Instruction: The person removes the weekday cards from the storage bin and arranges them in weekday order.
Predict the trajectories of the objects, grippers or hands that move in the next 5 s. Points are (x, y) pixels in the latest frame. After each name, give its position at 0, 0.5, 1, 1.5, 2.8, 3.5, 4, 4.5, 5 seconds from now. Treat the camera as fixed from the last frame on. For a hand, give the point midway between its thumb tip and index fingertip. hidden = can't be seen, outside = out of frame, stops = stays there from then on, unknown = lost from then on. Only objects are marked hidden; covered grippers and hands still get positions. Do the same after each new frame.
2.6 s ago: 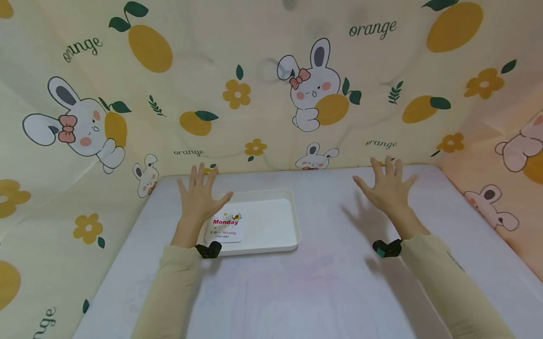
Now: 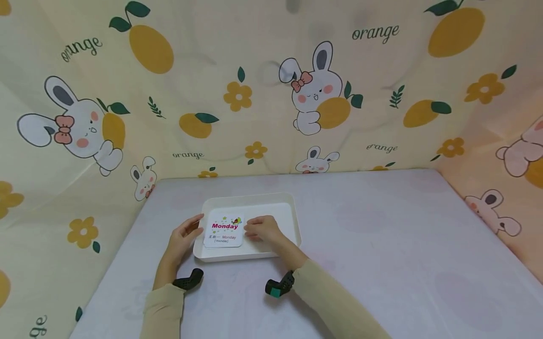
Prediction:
white Monday flashcard: (224, 232) (222, 232) (221, 232) (220, 232) (228, 231) (238, 228) (248, 223) (259, 210) (272, 202)
right hand: (250, 226) (246, 225) (244, 226) (244, 227) (250, 224) (260, 220) (269, 216) (281, 204) (294, 197)

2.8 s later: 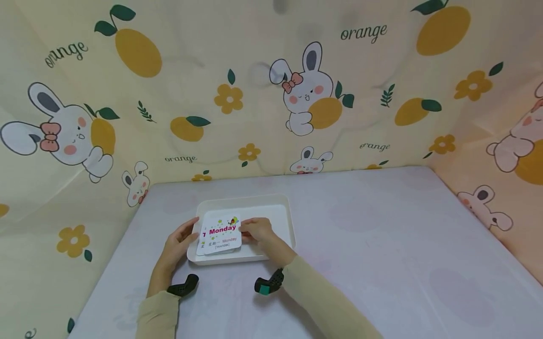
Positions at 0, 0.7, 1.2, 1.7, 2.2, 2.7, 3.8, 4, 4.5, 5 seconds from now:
white Monday flashcard: (222, 234) (233, 231) (242, 226) (253, 212) (266, 204) (279, 199) (299, 190) (301, 189) (306, 190) (308, 191)
right hand: (244, 226) (255, 222) (263, 218) (275, 206) (288, 198) (300, 194) (320, 186) (322, 185) (326, 187) (328, 187)

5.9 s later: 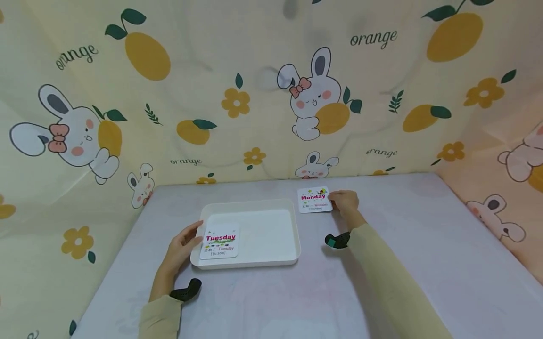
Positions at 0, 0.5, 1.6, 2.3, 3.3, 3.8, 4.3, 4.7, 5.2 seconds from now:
right hand: (335, 195) (335, 195) (318, 203) (287, 211) (254, 234) (247, 237) (245, 236) (245, 236) (240, 235)

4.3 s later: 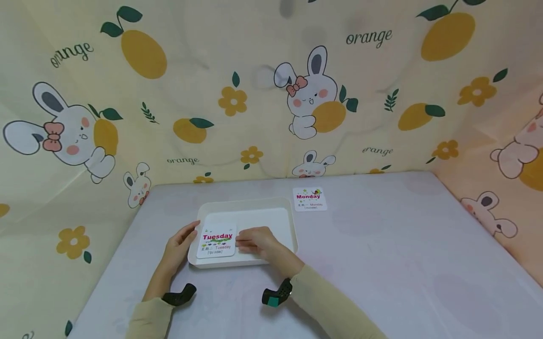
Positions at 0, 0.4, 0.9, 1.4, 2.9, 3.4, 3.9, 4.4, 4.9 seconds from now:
white Tuesday flashcard: (216, 241) (217, 241) (215, 241) (217, 241) (218, 241) (219, 240) (227, 237) (237, 231) (250, 223)
right hand: (243, 234) (242, 235) (238, 234) (239, 234) (240, 234) (241, 234) (250, 230) (261, 224) (273, 217)

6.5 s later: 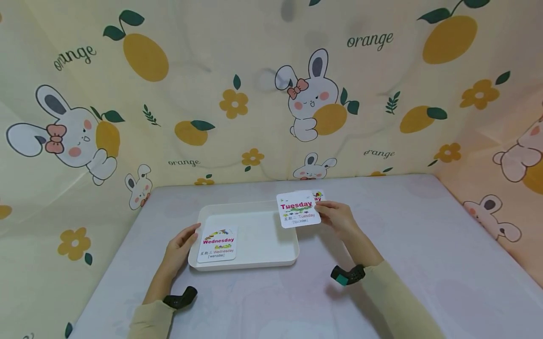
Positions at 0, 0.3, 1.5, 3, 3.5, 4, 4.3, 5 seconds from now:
white Tuesday flashcard: (298, 209) (306, 209) (336, 208) (355, 200) stops
right hand: (320, 204) (328, 204) (358, 205) (377, 198) stops

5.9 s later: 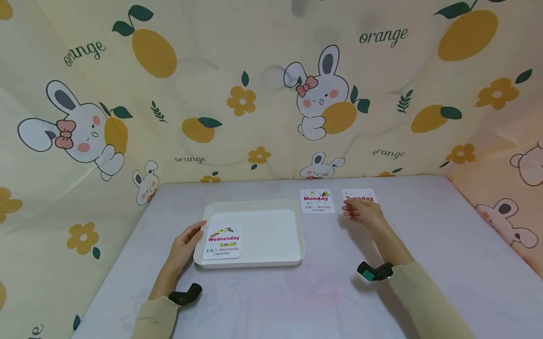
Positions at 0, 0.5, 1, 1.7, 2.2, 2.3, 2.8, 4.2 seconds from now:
right hand: (352, 200) (333, 206) (309, 212) (273, 226) (256, 230) (255, 231) (251, 236) (243, 242)

